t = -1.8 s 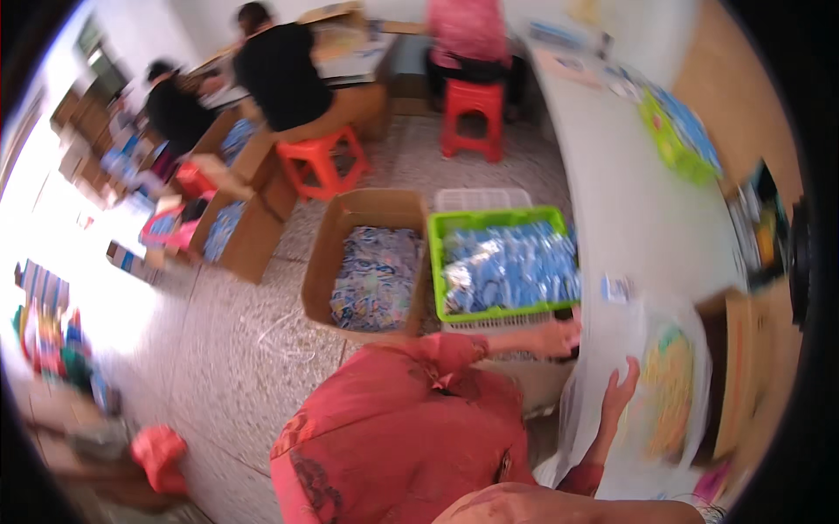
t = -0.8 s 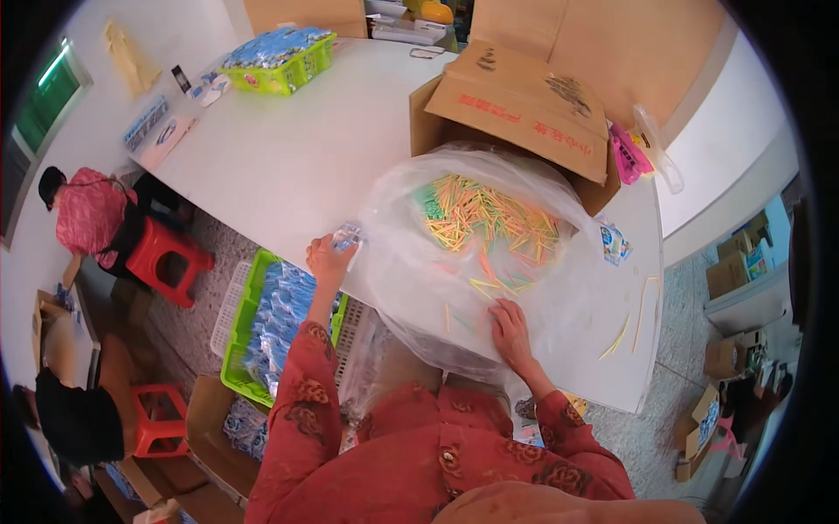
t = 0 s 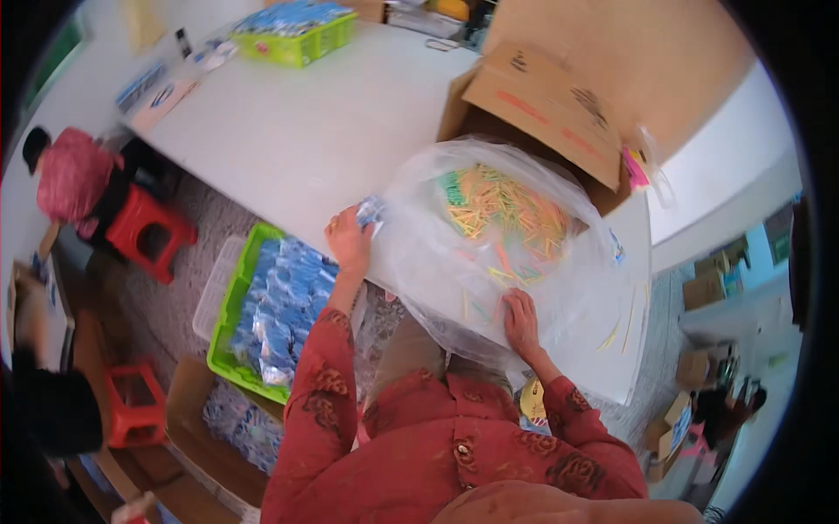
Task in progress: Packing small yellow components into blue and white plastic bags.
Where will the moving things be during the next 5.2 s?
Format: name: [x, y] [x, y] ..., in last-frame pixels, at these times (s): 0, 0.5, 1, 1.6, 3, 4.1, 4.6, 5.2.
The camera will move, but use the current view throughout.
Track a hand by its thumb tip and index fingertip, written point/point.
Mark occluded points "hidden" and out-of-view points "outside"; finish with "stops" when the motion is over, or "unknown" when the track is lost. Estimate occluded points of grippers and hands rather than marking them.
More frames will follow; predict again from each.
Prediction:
bunch of blue and white plastic bags: [370, 212] [339, 205] [402, 223] [487, 308] [488, 308] [478, 308] [438, 300] [442, 295]
left hand: [366, 229]/[352, 210] [328, 199]/[314, 200] [392, 234]/[389, 232] [479, 316]/[479, 313] [488, 320]/[487, 309] [478, 325]/[476, 313] [447, 315]/[436, 290] [453, 308]/[444, 289]
right hand: [509, 312]/[505, 299] [490, 309]/[489, 296] [502, 302]/[509, 286] [499, 299]/[497, 297] [517, 318]/[524, 299] [510, 298]/[507, 291] [545, 228]/[542, 222] [542, 218]/[536, 205]

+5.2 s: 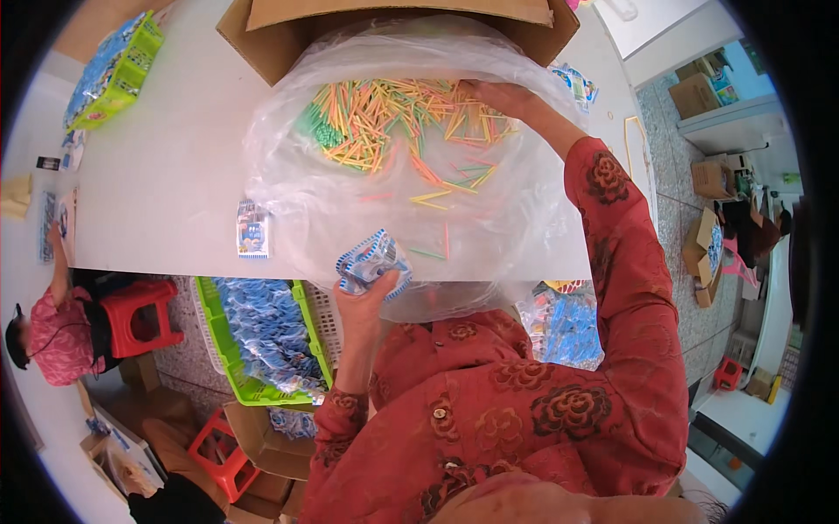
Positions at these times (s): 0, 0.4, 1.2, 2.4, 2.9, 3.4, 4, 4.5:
bunch of blue and white plastic bags: [372, 263] [372, 267] [380, 270] [438, 248] [437, 245] [433, 250] [438, 242] [427, 241]
bunch of yellow and orange sticks: hidden hidden hidden [504, 251] [485, 247] [484, 215] [486, 226] [442, 227]
left hand: [392, 273]/[374, 250] [391, 280]/[366, 255] [399, 282]/[374, 254] [451, 260]/[446, 237] [451, 254]/[448, 241] [447, 250]/[438, 245] [452, 250]/[450, 238] [437, 256]/[432, 242]
right hand: [478, 82]/[463, 70] [473, 84]/[466, 75] [468, 89]/[468, 80] [502, 243]/[499, 236] [489, 251]/[479, 247] [482, 220]/[476, 217] [481, 237]/[474, 228] [479, 185]/[463, 166]

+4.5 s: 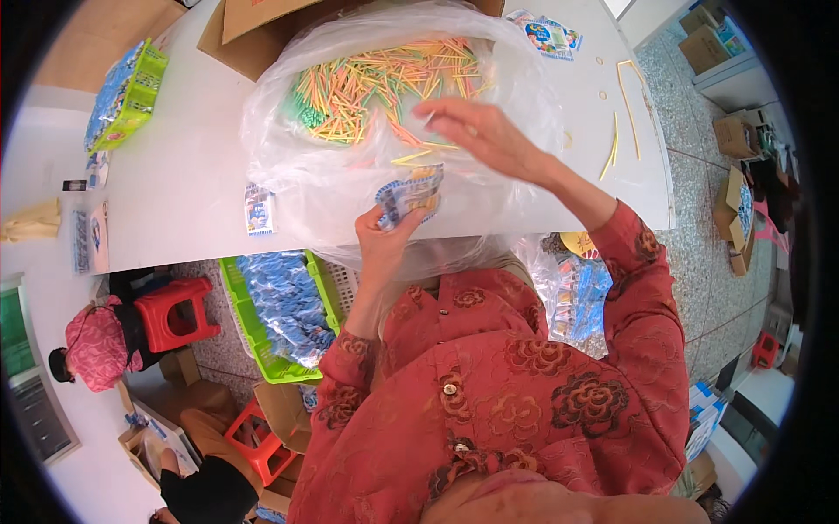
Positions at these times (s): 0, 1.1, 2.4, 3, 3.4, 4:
bunch of blue and white plastic bags: [408, 198] [389, 209] [408, 212] [403, 210] [402, 207] [389, 210]
blue and white plastic bag: [417, 191] [401, 202] [422, 206] [419, 203] [420, 197] [487, 155]
bunch of yellow and orange sticks: [421, 183] [401, 190] hidden hidden hidden hidden
bunch of green and pink sticks: hidden [454, 117] [440, 157] [412, 178] hidden hidden
left hand: [418, 211]/[414, 199] [402, 221]/[397, 207] [424, 221]/[420, 208] [425, 219]/[421, 202] [424, 218]/[413, 194] [392, 204]/[403, 197]
right hand: [439, 134]/[422, 119] [456, 123]/[456, 120] [437, 170]/[434, 168] [428, 187]/[398, 164] [436, 181]/[409, 162] [504, 149]/[497, 146]

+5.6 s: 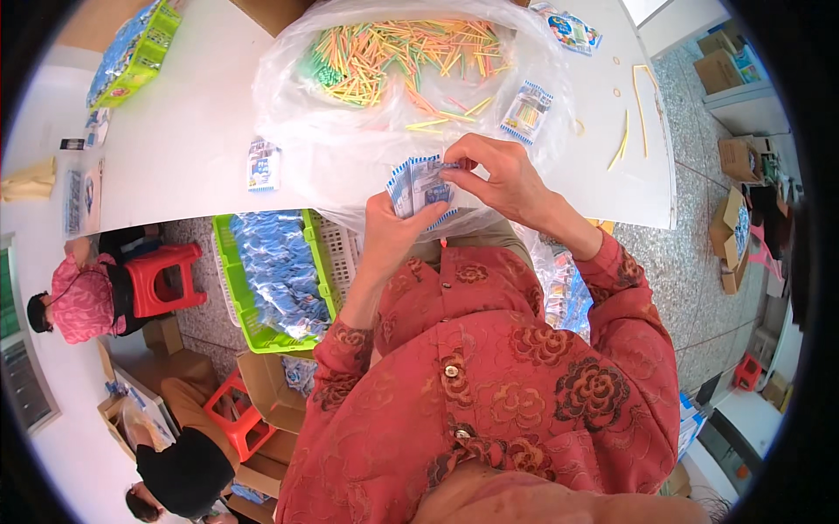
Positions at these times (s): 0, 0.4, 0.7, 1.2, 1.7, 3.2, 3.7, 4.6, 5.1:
bunch of blue and white plastic bags: [422, 187] [421, 191] [419, 197] [394, 190] [401, 187] hidden [416, 194] [431, 170] [427, 164]
bunch of yellow and orange sticks: hidden hidden hidden hidden hidden hidden [475, 76] [482, 119] [481, 148]
left hand: [438, 205]/[435, 184] [436, 197]/[433, 182] [432, 205]/[427, 190] [413, 197]/[402, 181] [418, 192]/[413, 179] unknown
right hand: [449, 176]/[453, 164] [450, 192]/[448, 169] [447, 206]/[444, 197] [503, 57]/[488, 50] [491, 50]/[466, 37] [522, 64]/[519, 61] [465, 83]/[467, 78] [465, 124]/[460, 113] [468, 142]/[458, 129]

